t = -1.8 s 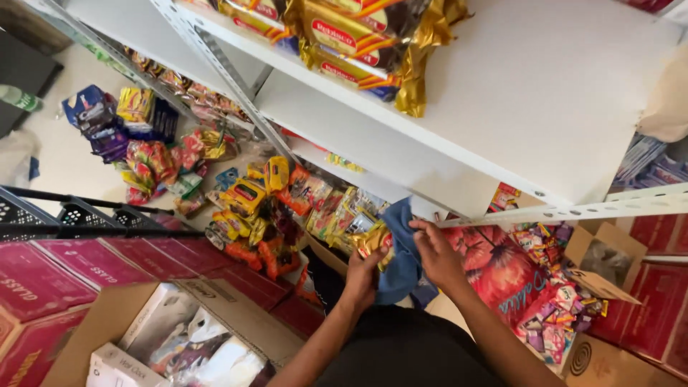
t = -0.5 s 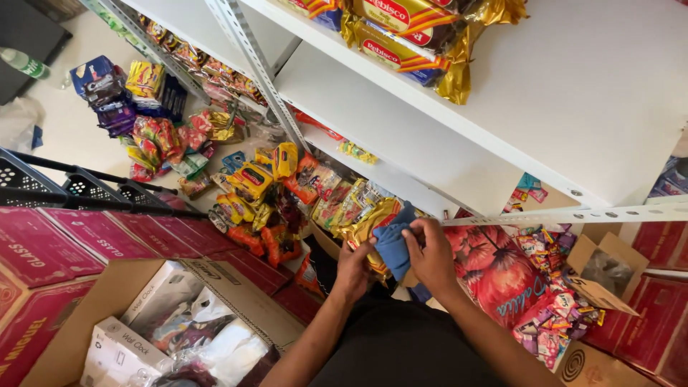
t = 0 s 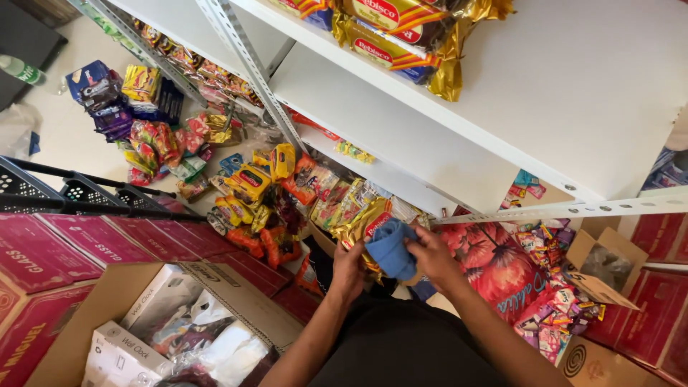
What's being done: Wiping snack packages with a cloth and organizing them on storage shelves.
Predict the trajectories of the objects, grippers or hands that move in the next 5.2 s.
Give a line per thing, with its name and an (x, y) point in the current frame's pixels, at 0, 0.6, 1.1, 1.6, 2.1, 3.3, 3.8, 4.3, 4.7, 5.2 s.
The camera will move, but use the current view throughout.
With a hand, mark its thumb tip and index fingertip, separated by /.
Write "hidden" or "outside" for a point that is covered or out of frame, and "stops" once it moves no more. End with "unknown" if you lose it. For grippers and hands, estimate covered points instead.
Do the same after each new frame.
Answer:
blue cloth: (392, 248) (382, 255) (416, 223) (382, 250) (385, 268) (433, 259) (440, 238) (417, 234) (383, 260) (376, 261)
gold Rebisco snack pack: (364, 231) (371, 226) (382, 237) (411, 226) (419, 239) (409, 284) (403, 269) (387, 241) (380, 221) (376, 215)
left hand: (368, 240)/(357, 235) (369, 244)/(358, 232) (390, 265)/(375, 229) (404, 272)/(389, 237) (405, 279)/(396, 243) (410, 300)/(407, 267) (403, 280)/(396, 252) (388, 243)/(374, 228) (362, 221)/(364, 221) (350, 216)/(365, 218)
right hand: (400, 243)/(395, 233) (385, 265)/(395, 232) (412, 239)/(421, 213) (388, 263)/(386, 236) (390, 274)/(386, 244) (441, 266)/(433, 250) (444, 249)/(445, 230) (422, 244)/(423, 228) (391, 265)/(388, 249) (387, 263)/(383, 254)

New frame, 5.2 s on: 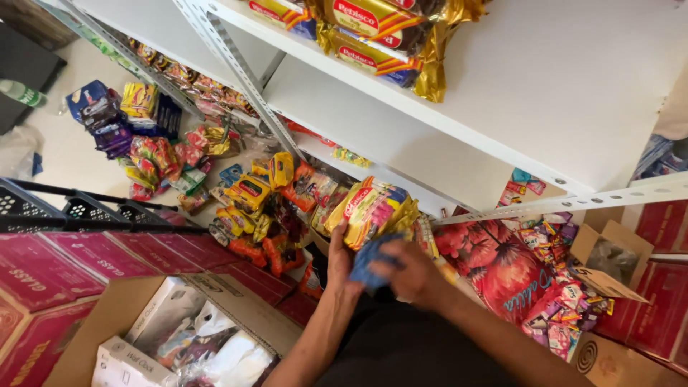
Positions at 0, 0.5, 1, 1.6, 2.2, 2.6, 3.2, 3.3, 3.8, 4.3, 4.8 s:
blue cloth: (373, 261) (375, 254) (386, 243) (419, 215) (421, 220) (404, 242) (397, 235) (393, 232) (393, 237) (395, 244) (412, 219)
gold Rebisco snack pack: (372, 216) (367, 218) (369, 221) (384, 247) (381, 259) (375, 256) (371, 263) (372, 260) (380, 281) (369, 268) (369, 253)
left hand: (346, 218)/(361, 220) (341, 225)/(359, 222) (347, 228)/(362, 226) (367, 253)/(363, 235) (350, 254)/(372, 245) (372, 250)/(370, 235) (345, 247)/(369, 243) (339, 242)/(375, 243) (372, 285)/(381, 266) (352, 270)/(366, 259) (332, 253)/(359, 237)
right hand: (384, 264)/(380, 254) (390, 255)/(383, 244) (404, 251)/(391, 232) (416, 229)/(413, 205) (419, 225)/(419, 206) (401, 245)/(407, 223) (400, 245)/(396, 225) (391, 244)/(392, 221) (395, 248)/(390, 228) (392, 257)/(393, 237) (410, 230)/(409, 211)

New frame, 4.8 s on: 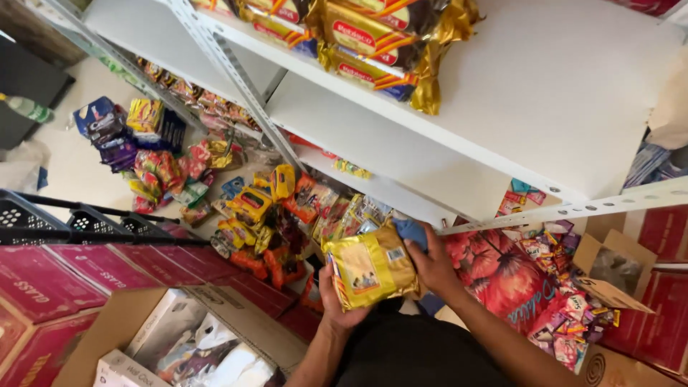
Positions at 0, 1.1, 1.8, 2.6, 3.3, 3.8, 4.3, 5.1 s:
blue cloth: (411, 234) (396, 231) (375, 278) (459, 177) (447, 191) stops
gold Rebisco snack pack: (370, 268) (358, 231) (376, 231) (367, 264) (384, 240) (365, 247) (395, 249) (420, 239)
left hand: (333, 268)/(359, 252) (348, 236)/(350, 234) (351, 238)/(375, 252) (355, 276)/(356, 254) (368, 266)/(355, 240) (358, 266)/(358, 248) (386, 287)/(379, 246) (369, 330)/(338, 196)
right hand: (409, 245)/(409, 226) (396, 252)/(382, 233) (379, 293)/(370, 288) (436, 207)/(446, 180) (388, 265)/(401, 224) (392, 288)/(398, 252) (435, 249)/(425, 227) (474, 252)/(482, 177)

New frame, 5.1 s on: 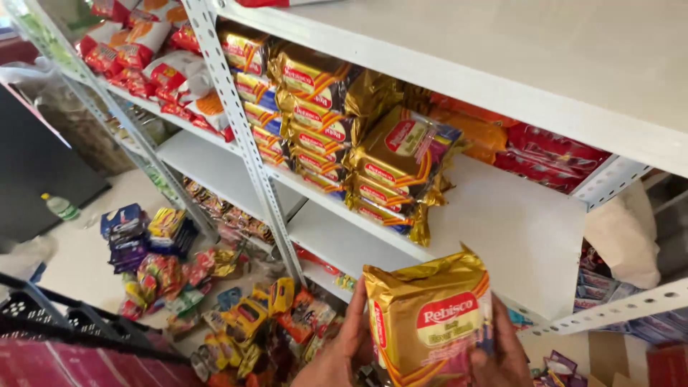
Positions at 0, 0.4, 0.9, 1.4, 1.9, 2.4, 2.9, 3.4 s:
gold Rebisco snack pack: (432, 322) (446, 215) (421, 152) (455, 177) (437, 160) (424, 151) (421, 147) (415, 144)
left hand: (394, 384)/(376, 280) (391, 268)/(384, 182) (367, 171)/(377, 152) (400, 225)/(410, 183) (409, 219)/(411, 177) (366, 182)/(359, 150) (364, 191)/(360, 166) (350, 228)/(353, 215)
right hand: (472, 351)/(477, 290) (494, 264)/(513, 217) (476, 204)/(484, 183) (521, 175)/(507, 161) (511, 151)/(514, 147) (490, 153)/(492, 142) (487, 139)/(484, 131) (451, 171)/(477, 120)

